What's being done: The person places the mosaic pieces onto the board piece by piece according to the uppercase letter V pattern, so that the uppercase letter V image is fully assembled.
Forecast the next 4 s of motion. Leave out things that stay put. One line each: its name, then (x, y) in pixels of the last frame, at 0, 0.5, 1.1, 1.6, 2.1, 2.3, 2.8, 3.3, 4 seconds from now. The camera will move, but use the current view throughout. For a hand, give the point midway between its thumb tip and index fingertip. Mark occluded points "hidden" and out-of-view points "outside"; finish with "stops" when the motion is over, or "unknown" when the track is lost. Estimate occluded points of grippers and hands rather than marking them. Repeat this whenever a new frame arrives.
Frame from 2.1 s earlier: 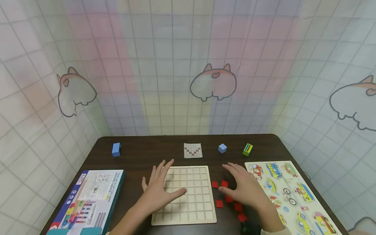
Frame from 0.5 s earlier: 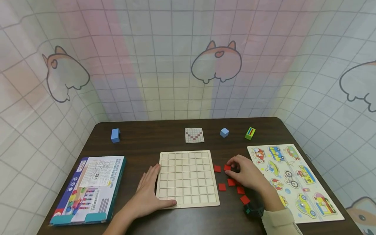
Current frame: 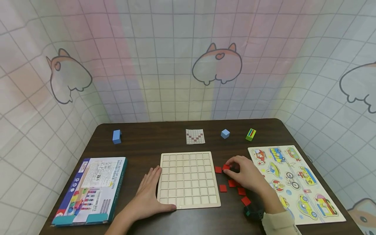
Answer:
red square mosaic tile: (226, 168) (214, 172) (204, 177) (194, 186) (187, 191) stops
right hand: (223, 167) (211, 171) (202, 176) (193, 183) (187, 189) (186, 189) (187, 190) (195, 183) (211, 170)

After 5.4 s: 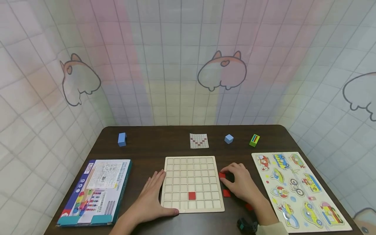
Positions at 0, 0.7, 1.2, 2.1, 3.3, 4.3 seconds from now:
red square mosaic tile: (222, 175) (223, 175) (212, 178) (190, 187) (184, 188) (184, 189)
right hand: (218, 173) (219, 173) (208, 176) (189, 184) (183, 186) (195, 178)

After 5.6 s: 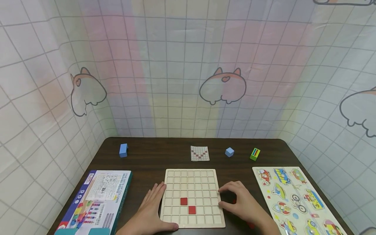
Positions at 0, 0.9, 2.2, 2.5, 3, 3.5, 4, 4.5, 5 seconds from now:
red square mosaic tile: (229, 208) (229, 208) (218, 197) (213, 195) (204, 194) (195, 192) (185, 191) (177, 192) (176, 192)
right hand: (216, 194) (224, 202) (214, 194) (209, 193) (201, 192) (193, 190) (183, 190) (175, 190) (174, 190)

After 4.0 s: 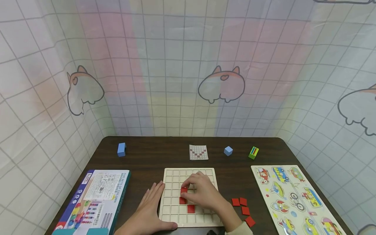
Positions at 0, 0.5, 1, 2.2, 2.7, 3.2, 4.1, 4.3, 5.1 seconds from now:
red square mosaic tile: (184, 190) (176, 191) stops
red square mosaic tile: (236, 202) (236, 202) (236, 202) (236, 202) (236, 202) (236, 202) (236, 202) (236, 201) (229, 196)
right hand: (181, 189) (174, 190) (173, 189) (188, 190) (200, 192) (212, 194) (227, 197) (229, 197) (222, 194)

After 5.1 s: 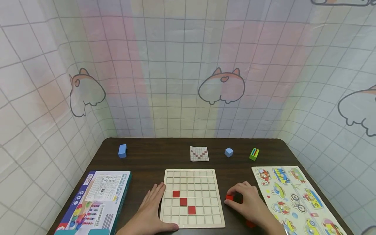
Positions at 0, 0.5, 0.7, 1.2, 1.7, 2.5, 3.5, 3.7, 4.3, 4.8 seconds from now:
red square mosaic tile: (230, 197) (216, 194) (211, 191) (198, 189) (187, 187) (171, 187) stops
right hand: (223, 195) (211, 192) (206, 190) (195, 188) (184, 186) (169, 186) (167, 184) (169, 185) (182, 188) (195, 190)

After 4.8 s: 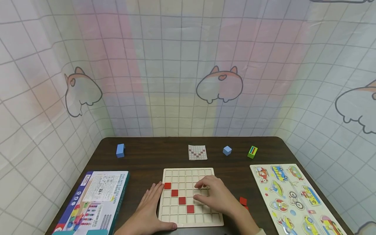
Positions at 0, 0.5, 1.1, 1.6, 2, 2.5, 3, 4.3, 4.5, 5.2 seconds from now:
red square mosaic tile: (243, 201) (243, 201) (243, 201) (243, 201) (243, 201) (243, 201) (243, 201) (218, 196) (214, 197) (201, 200)
right hand: (194, 189) (201, 191) (213, 193) (223, 195) (229, 196) (235, 197) (236, 199) (214, 194) (209, 195) (198, 198)

